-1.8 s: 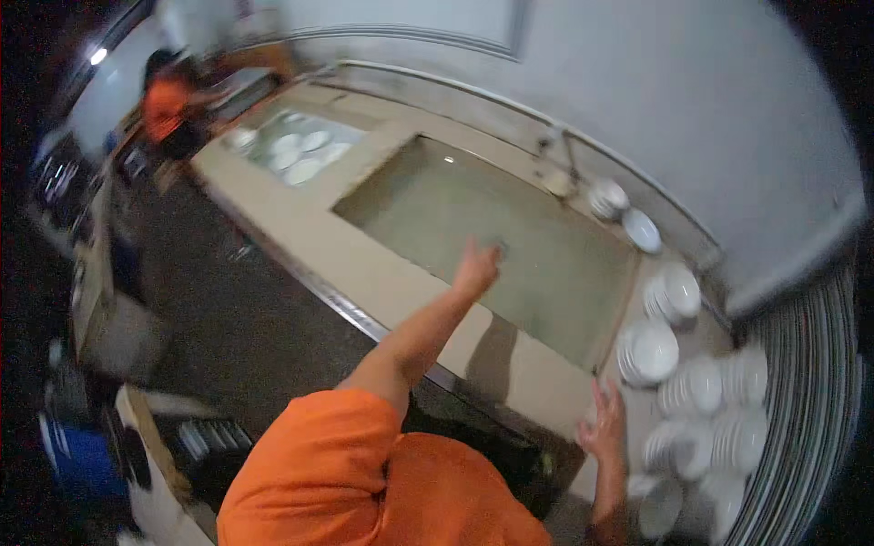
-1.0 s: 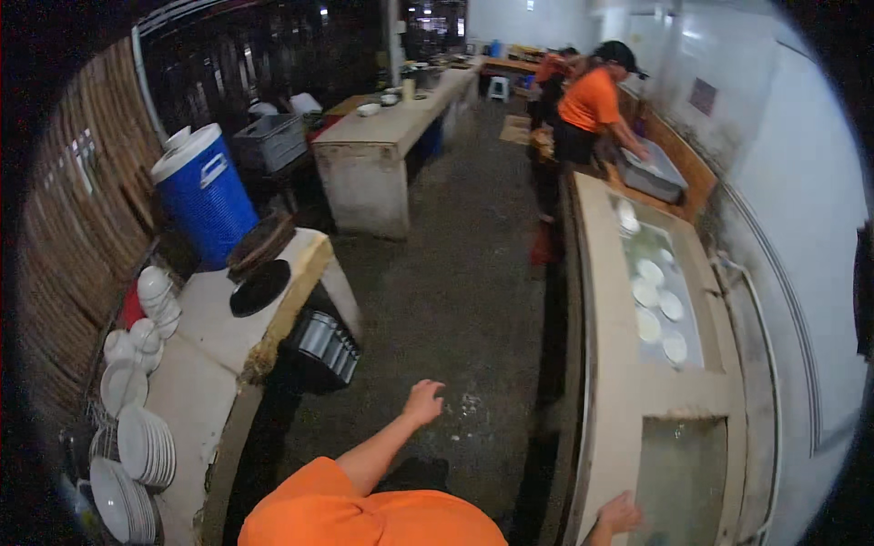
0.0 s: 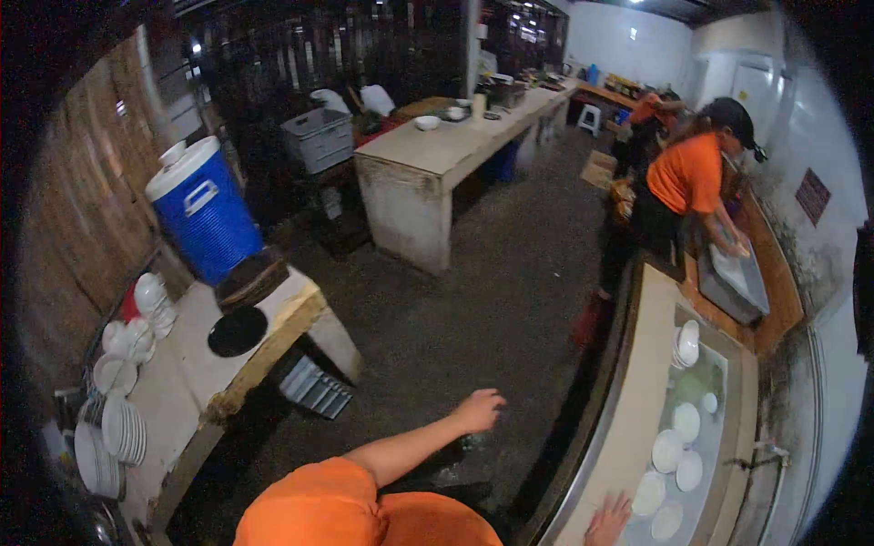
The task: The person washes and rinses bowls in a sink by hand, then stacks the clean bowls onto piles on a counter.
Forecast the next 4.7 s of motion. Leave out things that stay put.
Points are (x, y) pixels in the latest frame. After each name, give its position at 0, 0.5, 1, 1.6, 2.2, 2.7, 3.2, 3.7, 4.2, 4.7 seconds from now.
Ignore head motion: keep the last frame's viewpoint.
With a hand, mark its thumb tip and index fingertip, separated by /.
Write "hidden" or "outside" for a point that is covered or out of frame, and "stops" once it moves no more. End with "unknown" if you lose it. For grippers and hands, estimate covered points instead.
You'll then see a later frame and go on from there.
white bowl: (649, 493) (649, 493) (649, 493) (649, 493) (640, 491) (624, 504) (711, 526) outside outside outside
white bowl: (666, 520) (666, 520) (666, 520) (666, 520) (654, 515) (620, 515) (694, 538) outside hidden hidden
white bowl: (688, 470) (688, 470) (688, 470) (688, 470) (688, 470) (688, 470) (688, 470) (676, 452) (641, 481) (692, 530)
left hand: (496, 414)/(503, 403) (593, 372)/(599, 366) (662, 330)/(670, 325) (639, 461)/(658, 459) (648, 482)/(651, 483) (619, 489)/(620, 485) (675, 533)/(679, 536) (667, 453)/(675, 447) (629, 469)/(632, 465) (669, 476)/(668, 481)
right hand: (603, 513)/(615, 500) (572, 517)/(581, 500) (639, 363)/(649, 352) (600, 526)/outside (645, 518)/(635, 522) (625, 514)/(614, 519) outside/(709, 538) outside (648, 542)/(655, 545) outside/(689, 542)

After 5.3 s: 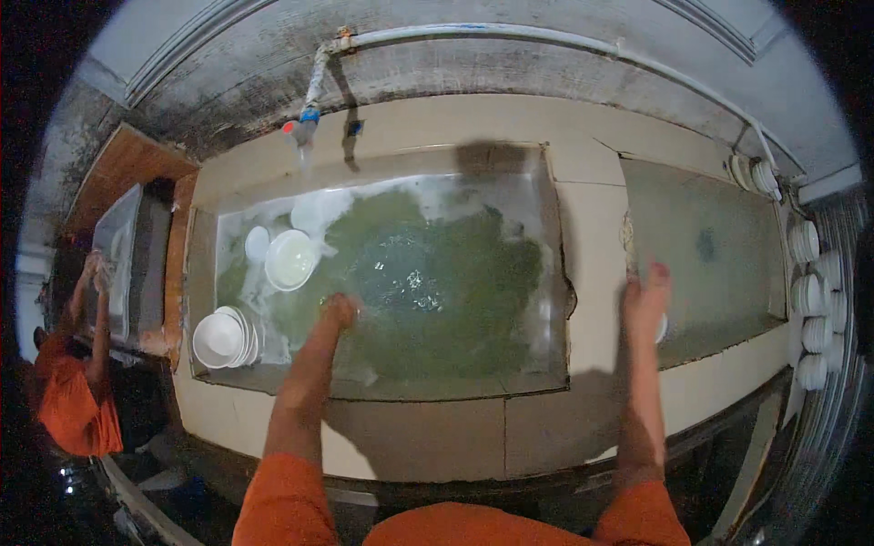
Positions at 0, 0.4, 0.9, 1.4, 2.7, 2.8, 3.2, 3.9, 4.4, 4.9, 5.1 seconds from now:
white bowl: (339, 303) (436, 273) (684, 303) (648, 316) (648, 316) (648, 316) (648, 316) hidden hidden hidden hidden
white bowl: (291, 259) (291, 259) (263, 262) (343, 296) hidden hidden hidden hidden (307, 290) (365, 282) (380, 282)
small cream dish: hidden hidden (223, 265) (223, 265) hidden hidden hidden (665, 242) (690, 218) stops
left hand: (346, 313)/(342, 309) (433, 288)/(435, 281) (271, 274)/(260, 281) (335, 322)/(330, 319) (400, 290)/(390, 276) (390, 297)/(379, 282) (428, 303)/(413, 286) (306, 308)/(307, 309) (313, 312)/(312, 309) (372, 281)/(362, 276) (380, 274)/(370, 266)
right hand: (630, 284)/(647, 260) (452, 288)/(458, 251) (701, 313)/(714, 296) (506, 299)/(505, 272) (551, 296)/(553, 273) (503, 297)/(496, 276) (437, 301)/(435, 300) (610, 244)/(631, 217) (340, 310)/(357, 285) (385, 272)/(408, 261) (421, 275)/(438, 271)

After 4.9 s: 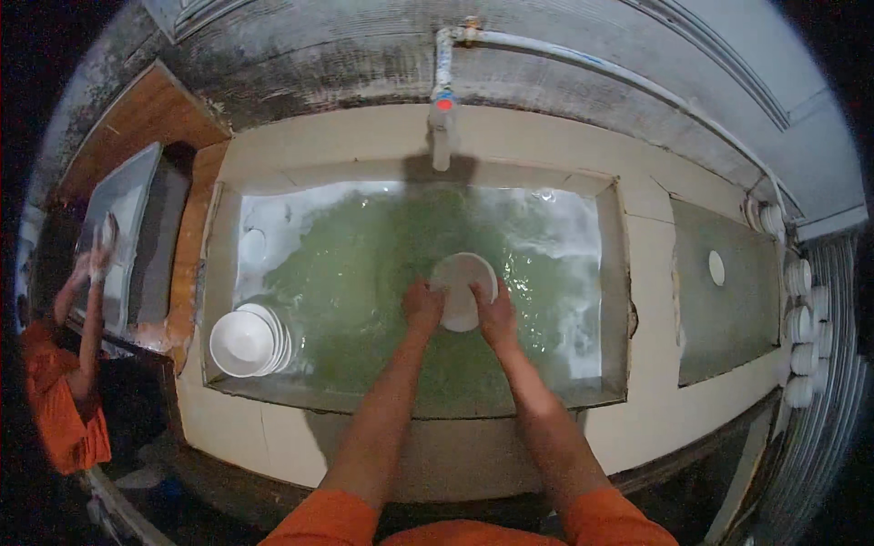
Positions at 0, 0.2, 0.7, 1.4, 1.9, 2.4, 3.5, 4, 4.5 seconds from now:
white bowl: (462, 291) (471, 291) (500, 310) (521, 273) (692, 329) hidden hidden hidden hidden
white bowl: (240, 343) (240, 343) (240, 343) (240, 343) (240, 343) (254, 329) (479, 322) (537, 291) (678, 335)
left hand: (439, 289)/(426, 283) (450, 283)/(438, 274) (461, 295)/(448, 285) (512, 284)/(522, 271) (310, 327)/(299, 322) (239, 348)/(225, 346) (451, 320)/(447, 309) (526, 293)/(522, 272) (379, 339)/(378, 337)
right hand: (474, 282)/(490, 274) (503, 290)/(511, 286) (523, 316)/(529, 312) (550, 303)/(557, 270) (705, 334)/(717, 320) (621, 296)/(621, 266) (516, 340)/(521, 324) (552, 303)/(562, 269) (704, 347)/(715, 334)

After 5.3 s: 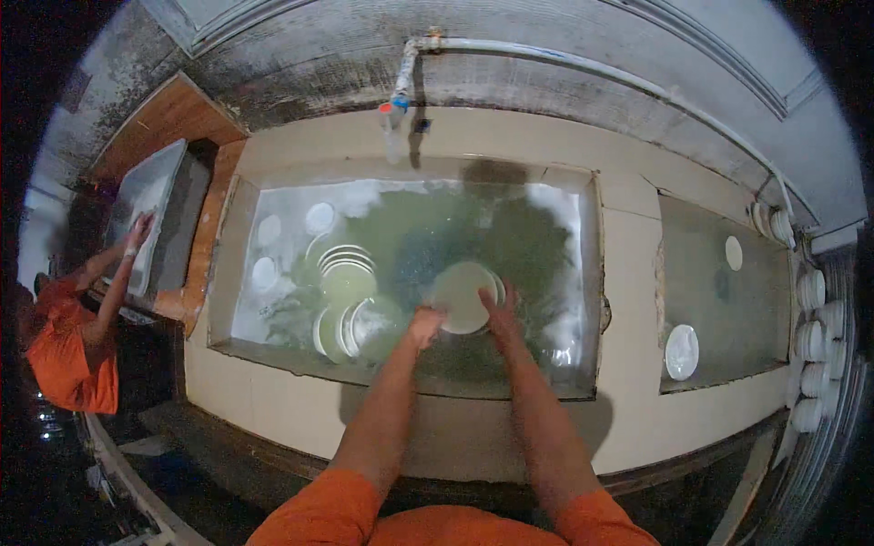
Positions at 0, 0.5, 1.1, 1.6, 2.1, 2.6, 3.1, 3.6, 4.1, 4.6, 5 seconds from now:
nested white bowls: (467, 296) (484, 306) (472, 316) (505, 290) (710, 302) (685, 318) (696, 326) hidden hidden hidden hidden
white bowl: (369, 328) (369, 328) (369, 328) (369, 328) (369, 328) (386, 335) (501, 290) (697, 347) (677, 347) stops
white bowl: (336, 332) (336, 332) (336, 332) (336, 332) (336, 332) (372, 334) (396, 335) (413, 336) (482, 300) (687, 255) (700, 234)
left hand: (438, 319)/(433, 313) (447, 286)/(441, 277) (434, 308)/(428, 299) (479, 292)/(478, 284) (456, 299)/(465, 273) (397, 324)/(396, 320) (488, 296)/(486, 281) (391, 337)/(384, 322) (468, 313)/(470, 303) (361, 320)/(362, 308) (344, 320)/(339, 313)
right hand: (475, 294)/(496, 287) (510, 302)/(515, 294) (490, 323)/(499, 319) (503, 293)/(517, 269) (716, 322)/(733, 308) (669, 343)/(686, 326) (516, 305)/(530, 268) (713, 360)/(724, 339) (523, 323)/(536, 282) (700, 288)/(713, 274) (666, 271)/(670, 272)

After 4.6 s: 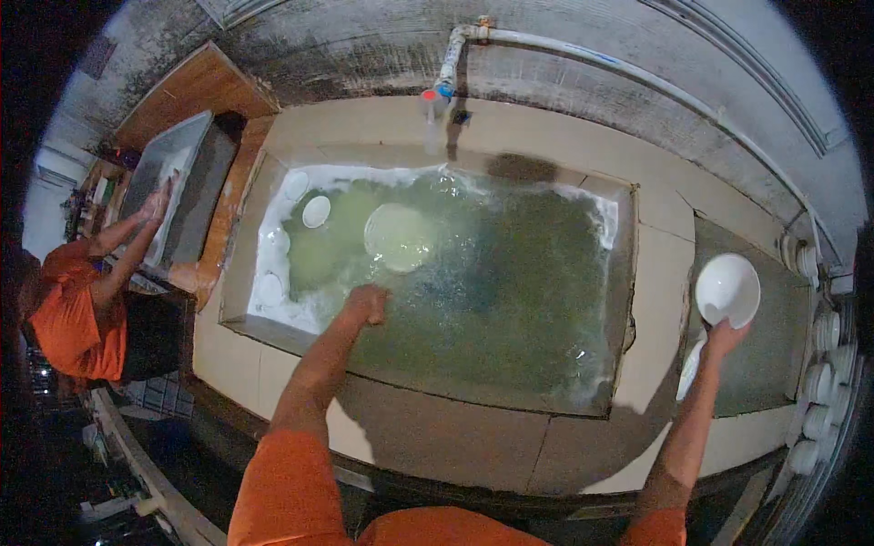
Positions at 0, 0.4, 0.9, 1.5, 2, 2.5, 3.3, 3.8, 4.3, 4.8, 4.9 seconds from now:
white bowl: (728, 291) (774, 308) stops
white bowl: hidden hidden (495, 282) (726, 318) (746, 305) stops
nested white bowls: (399, 238) (399, 238) (399, 238) (389, 241) (444, 276) (507, 322) (512, 336) (659, 305) (710, 394) (728, 381) (728, 381)
white bowl: hidden hidden hidden hidden hidden (402, 282) (402, 282) (404, 276) (405, 272) (528, 269) (561, 262)
left hand: (390, 308)/(393, 296) (373, 306)/(369, 298) (476, 300)/(476, 284) (393, 261)/(401, 262) (427, 305)/(430, 306) (491, 311)/(485, 295) (501, 326)/(492, 322) (511, 268)/(519, 255) (403, 313)/(397, 305) (502, 281)/(506, 272) (538, 271)/(544, 267)
right hand: (731, 321)/(746, 308) (700, 298)/(704, 299) (499, 303)/(523, 265) (723, 343)/(733, 333) (639, 315)/(657, 305) (525, 308)/(532, 303) (527, 343)/(534, 342) (635, 325)/(659, 302) (711, 406)/(725, 399) (525, 306)/(545, 269) (581, 300)/(603, 269)

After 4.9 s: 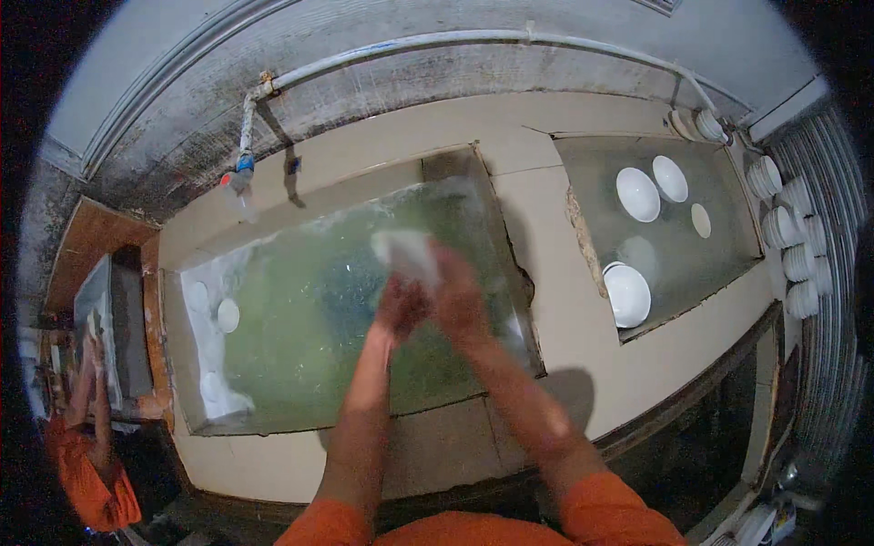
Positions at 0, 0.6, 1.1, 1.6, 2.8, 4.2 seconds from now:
white bowl: (407, 259) (642, 306) (630, 307) hidden hidden hidden
white bowl: (414, 242) (408, 250) (512, 260) (648, 286) (623, 294) (623, 294)
white bowl: hidden hidden hidden hidden (295, 341) (425, 272)
left hand: (405, 274)/(415, 266) (395, 269)/(395, 270) (474, 288)/(476, 279) (298, 349)/(295, 346) (281, 321)/(277, 316) (383, 319)/(385, 298)
right hand: (445, 283)/(449, 245) (654, 317)/(673, 303) (533, 276)/(547, 246) (661, 296)/(676, 287) (307, 345)/(323, 330) (457, 298)/(445, 261)

